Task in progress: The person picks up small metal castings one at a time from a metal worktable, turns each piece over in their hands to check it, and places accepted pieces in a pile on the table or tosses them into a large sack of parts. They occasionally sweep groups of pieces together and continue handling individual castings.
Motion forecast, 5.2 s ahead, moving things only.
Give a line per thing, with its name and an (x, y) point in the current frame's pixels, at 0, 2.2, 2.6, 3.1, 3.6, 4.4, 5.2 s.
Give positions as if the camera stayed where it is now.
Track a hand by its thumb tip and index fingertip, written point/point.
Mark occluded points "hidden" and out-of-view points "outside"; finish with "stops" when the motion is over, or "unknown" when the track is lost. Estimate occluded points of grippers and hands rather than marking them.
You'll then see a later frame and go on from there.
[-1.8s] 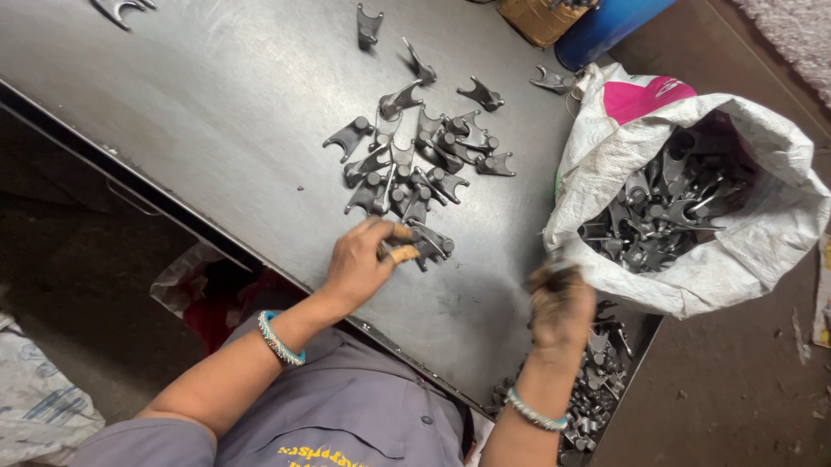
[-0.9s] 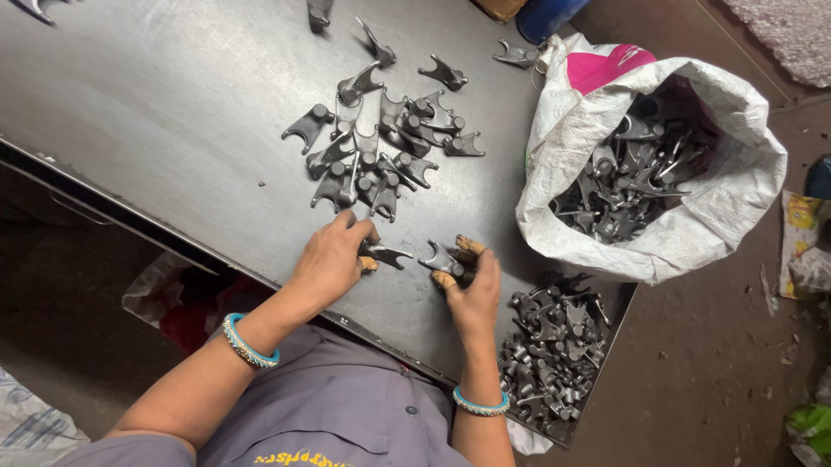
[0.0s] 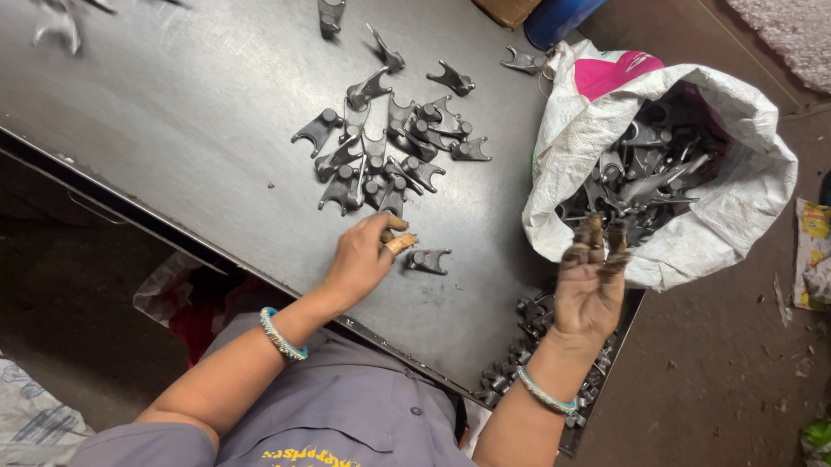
grey metal fork casting: (427, 261) outside hidden hidden hidden hidden hidden
grey metal fork casting: (523, 60) (523, 60) (523, 60) (523, 60) (523, 60) (470, 143) (457, 251)
grey metal fork casting: (452, 79) (452, 79) (452, 79) (453, 76) (455, 195) stops
left hand: (397, 242)/(398, 226) (228, 139)/(204, 116) (159, 96)/(28, 3) (175, 57)/outside (325, 159)/(326, 43) (410, 29)/(390, 1) (210, 87)/(159, 60)
right hand: (596, 258)/(597, 228) outside (549, 284)/(558, 273) (447, 78)/(469, 45) (451, 124)/(450, 101) (463, 153)/(471, 124) (457, 266)/(476, 251)

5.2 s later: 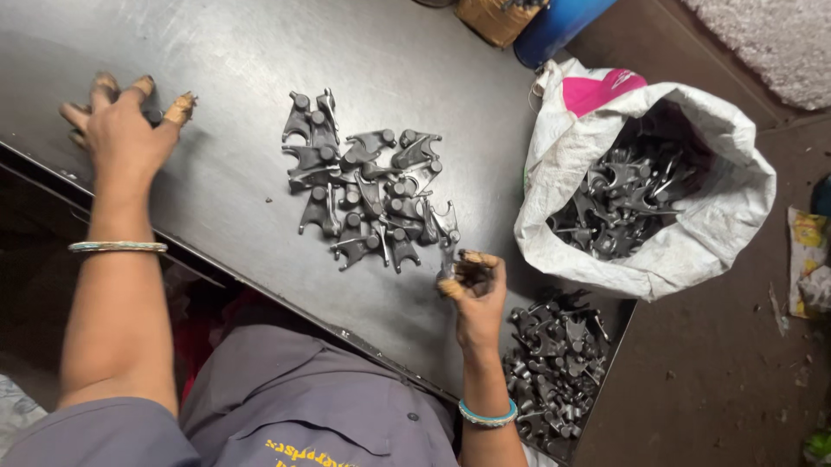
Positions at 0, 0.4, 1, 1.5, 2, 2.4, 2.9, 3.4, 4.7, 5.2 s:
grey metal fork casting: (145, 110) (234, 165) (325, 263) hidden hidden hidden hidden hidden hidden hidden
grey metal fork casting: (449, 263) (458, 275) (674, 175) hidden hidden hidden hidden hidden hidden hidden
grey metal fork casting: (444, 223) (444, 223) (444, 223) (456, 247) (476, 311) (445, 301) (424, 275) (441, 294) outside hidden
left hand: (205, 105)/(155, 79) (269, 200)/(225, 154) (335, 265)/(291, 194) (361, 249)/(310, 175) (357, 249)/(338, 184) (446, 309)/(449, 292) (409, 270)/(419, 265) (418, 284)/(427, 272) (430, 239)/(431, 221) (406, 243)/(410, 239)
right hand: (449, 279)/(468, 263) (482, 294)/(466, 280) (472, 252)/(493, 222) (461, 260)/(477, 249) (483, 293)/(480, 283) (449, 297)/(447, 281) (439, 298)/(436, 285) (445, 310)/(472, 293) outside (560, 358)/(564, 354)

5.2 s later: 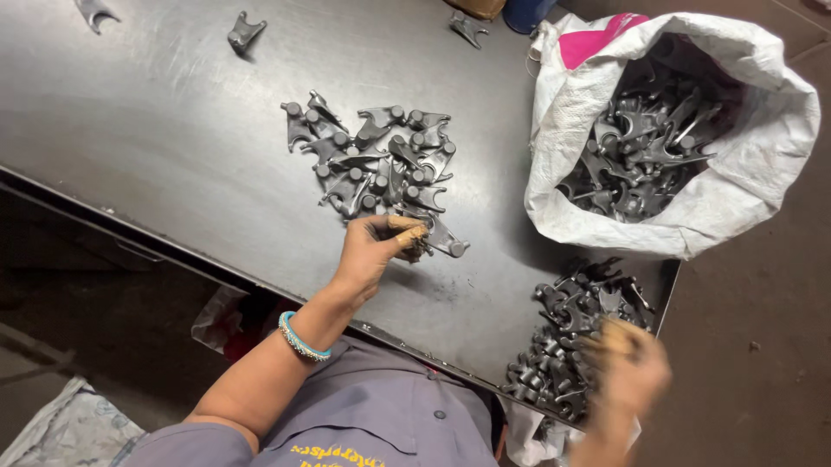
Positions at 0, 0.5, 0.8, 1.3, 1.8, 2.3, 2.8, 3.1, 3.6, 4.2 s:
grey metal fork casting: (441, 239) (447, 276) (446, 284) (703, 112) hidden hidden hidden hidden hidden hidden
grey metal fork casting: hidden hidden hidden hidden (461, 237) (474, 240) (488, 253) hidden hidden hidden
grey metal fork casting: hidden (416, 240) (416, 240) (416, 240) (416, 240) (416, 240) (416, 240) (416, 240) (451, 252) (500, 259)
grey metal fork casting: hidden hidden hidden (397, 231) (397, 231) (397, 231) (397, 231) (397, 231) (407, 232) (457, 248)
grey metal fork casting: hidden hidden hidden hidden hidden (394, 253) (386, 253) (385, 253) (397, 250) (440, 260)
left hand: (419, 232)/(422, 228) (420, 275)/(425, 261) (424, 276)/(429, 259) (386, 265)/(379, 216) (386, 260)/(384, 222) (398, 270)/(394, 241) (392, 265)/(385, 234) (390, 267)/(382, 226) (397, 274)/(398, 213) (439, 288)/(453, 230)
right hand: (604, 334)/(609, 329) (459, 288)/(463, 259) (456, 301)/(470, 265) (487, 230)/(500, 191) (472, 254)/(485, 226) (467, 257)/(496, 236) (506, 259)/(498, 248) (472, 233)/(482, 195) (447, 265)/(456, 242) (520, 255)/(518, 234)

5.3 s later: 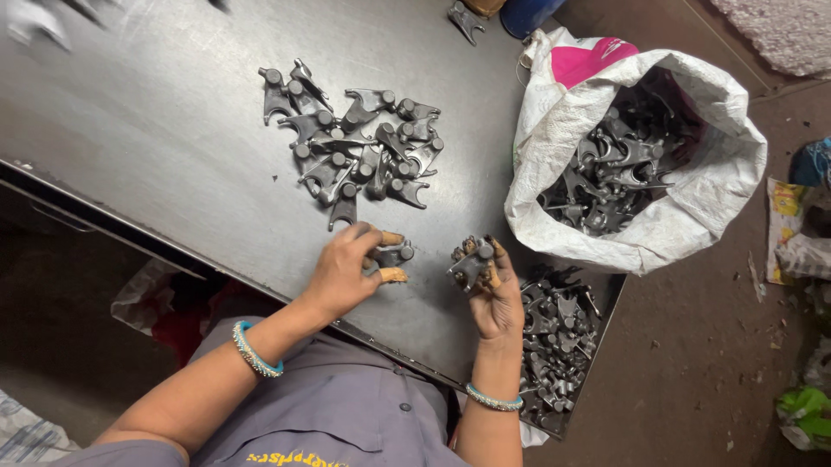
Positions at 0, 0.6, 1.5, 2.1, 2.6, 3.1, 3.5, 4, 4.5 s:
grey metal fork casting: (390, 254) (390, 258) (427, 260) (441, 261) (627, 368) (616, 416) hidden hidden hidden
grey metal fork casting: (408, 192) (408, 192) (408, 192) (408, 192) (408, 192) (408, 192) (405, 193) (446, 231) (471, 260)
left hand: (389, 274)/(396, 242) (359, 234)/(368, 216) (407, 267)/(413, 249) (308, 191)/(280, 149) unknown
right hand: (488, 267)/(491, 243) (497, 239)/(523, 206) (456, 264)/(443, 259) (470, 262)/(462, 261) (644, 379)/(645, 387) (625, 398)/(632, 405) (402, 214)/(405, 178) (438, 242)/(448, 222) (492, 251)/(486, 223)

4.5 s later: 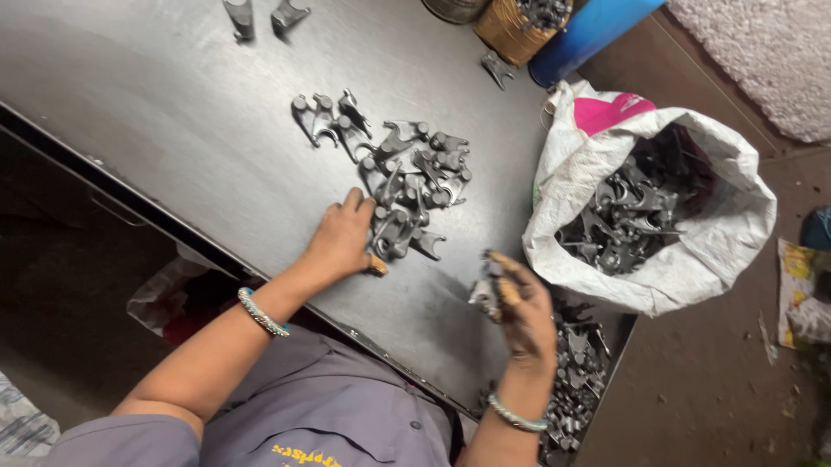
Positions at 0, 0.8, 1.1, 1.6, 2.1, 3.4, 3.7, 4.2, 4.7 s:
grey metal fork casting: hidden (24, 30) (21, 45) outside (336, 75) hidden hidden hidden hidden
grey metal fork casting: hidden hidden hidden hidden (442, 266) (591, 419) outside hidden hidden
grey metal fork casting: hidden hidden hidden hidden hidden (450, 307) (450, 307) (450, 307) (434, 310)
left hand: (367, 257)/(370, 205) (361, 193)/(337, 156) (126, 1)/outside outside (381, 83)/(384, 70) (405, 301)/(407, 261) (407, 301)/(400, 281) (416, 284)/(418, 273) (411, 286)/(415, 291)
right hand: (509, 282)/(504, 254) (438, 275)/(449, 232) (428, 258)/(432, 217) (435, 267)/(439, 230) (434, 271)/(445, 244) (581, 411)/(601, 406) outside (502, 336)/(528, 320) (440, 322)/(452, 299)

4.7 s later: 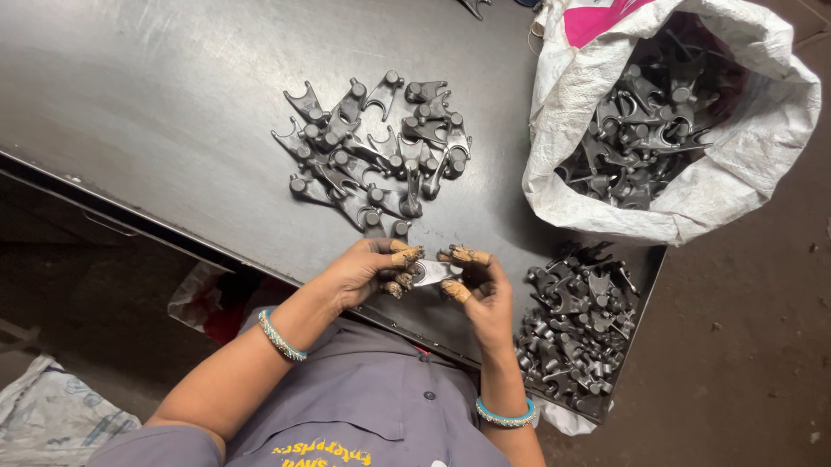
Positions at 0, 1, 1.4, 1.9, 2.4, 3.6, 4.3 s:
grey metal fork casting: (438, 257) (448, 270) (456, 270) (444, 255) (677, 85) hidden hidden
grey metal fork casting: hidden hidden hidden hidden (372, 232) (386, 239) (397, 251)
grey metal fork casting: hidden hidden hidden hidden (390, 202) (402, 208) (416, 221)
left hand: (413, 250)/(418, 256) (409, 264)/(407, 224) (428, 252)/(435, 248) (422, 247)/(427, 240) (376, 252)/(372, 187) (384, 254)/(386, 191) (395, 258)/(402, 202)
right hand: (449, 282)/(459, 257) (450, 288)/(452, 253) (478, 275)/(490, 245) (473, 261)/(466, 255) (490, 216)/(502, 193) (473, 199)/(494, 166) (459, 276)/(474, 265)

